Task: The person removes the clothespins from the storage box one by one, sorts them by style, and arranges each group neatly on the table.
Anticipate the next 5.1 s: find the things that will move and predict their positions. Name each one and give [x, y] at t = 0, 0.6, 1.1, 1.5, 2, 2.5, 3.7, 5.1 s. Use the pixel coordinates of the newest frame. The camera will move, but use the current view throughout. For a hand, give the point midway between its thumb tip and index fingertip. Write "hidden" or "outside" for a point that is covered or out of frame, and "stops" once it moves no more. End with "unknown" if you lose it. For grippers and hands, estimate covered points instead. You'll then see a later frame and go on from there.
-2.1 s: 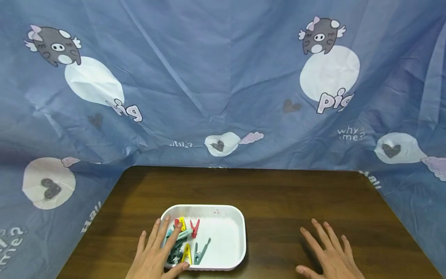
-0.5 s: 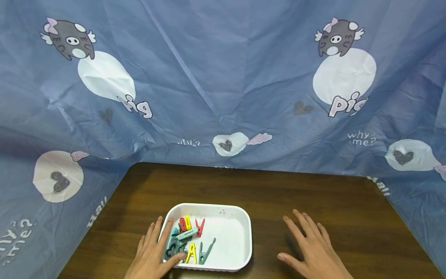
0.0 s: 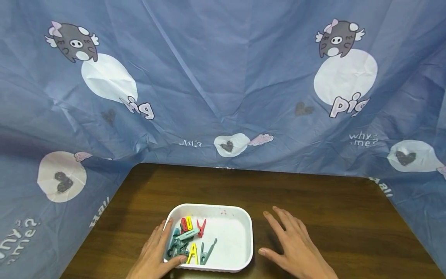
right hand: [258, 225] [250, 224] [241, 223] [233, 223] [228, 220] [223, 218] [212, 221] [195, 226]

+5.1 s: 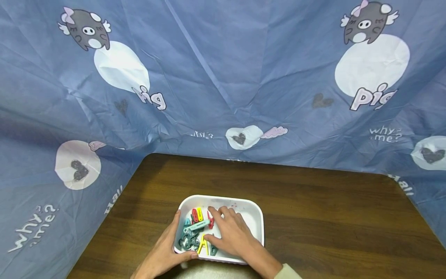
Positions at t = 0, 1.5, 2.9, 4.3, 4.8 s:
light mint-green clothespin: [197, 226] [197, 226] [197, 224] [206, 221] [213, 219]
right hand: [206, 217] [196, 218] [197, 220] [206, 217] [212, 216]

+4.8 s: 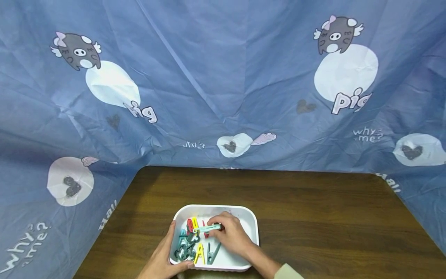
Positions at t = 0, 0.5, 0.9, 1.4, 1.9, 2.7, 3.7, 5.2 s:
light mint-green clothespin: [208, 228] [218, 225] [228, 220] [242, 214] [256, 210] [271, 211] [273, 219] [270, 219]
right hand: [207, 225] [215, 221] [225, 216] [240, 210] [254, 207] [267, 207] [270, 215] [270, 214]

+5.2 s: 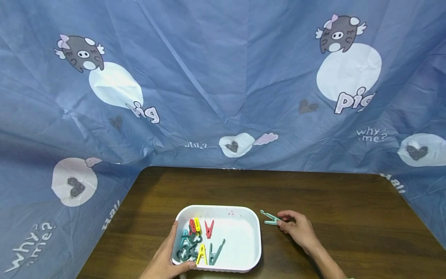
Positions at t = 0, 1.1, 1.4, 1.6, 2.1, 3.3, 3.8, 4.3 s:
right hand: [273, 215] [269, 206] [265, 205] [261, 204] [252, 205] [229, 215] [222, 220] [217, 226]

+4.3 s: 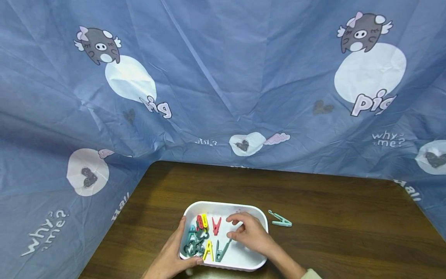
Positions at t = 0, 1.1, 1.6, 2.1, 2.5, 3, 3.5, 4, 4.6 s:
darker gray-green clothespin: [222, 250] [222, 250] [221, 251] [220, 251] [219, 252] [220, 251] [221, 249] [222, 244] [225, 238]
right hand: [224, 224] [215, 239] [216, 244] [215, 245] [216, 247] [217, 245] [218, 241] [220, 235] [222, 230]

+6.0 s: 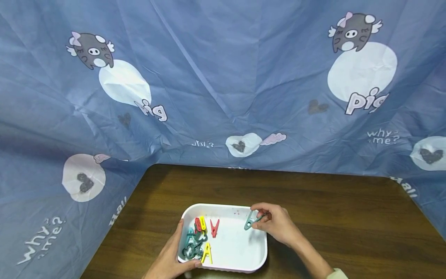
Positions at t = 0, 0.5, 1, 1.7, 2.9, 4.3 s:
darker gray-green clothespin: [252, 221] [273, 212] [287, 211] [300, 214] [300, 221] [299, 222]
right hand: [247, 214] [269, 205] [282, 204] [296, 208] [296, 214] [294, 209]

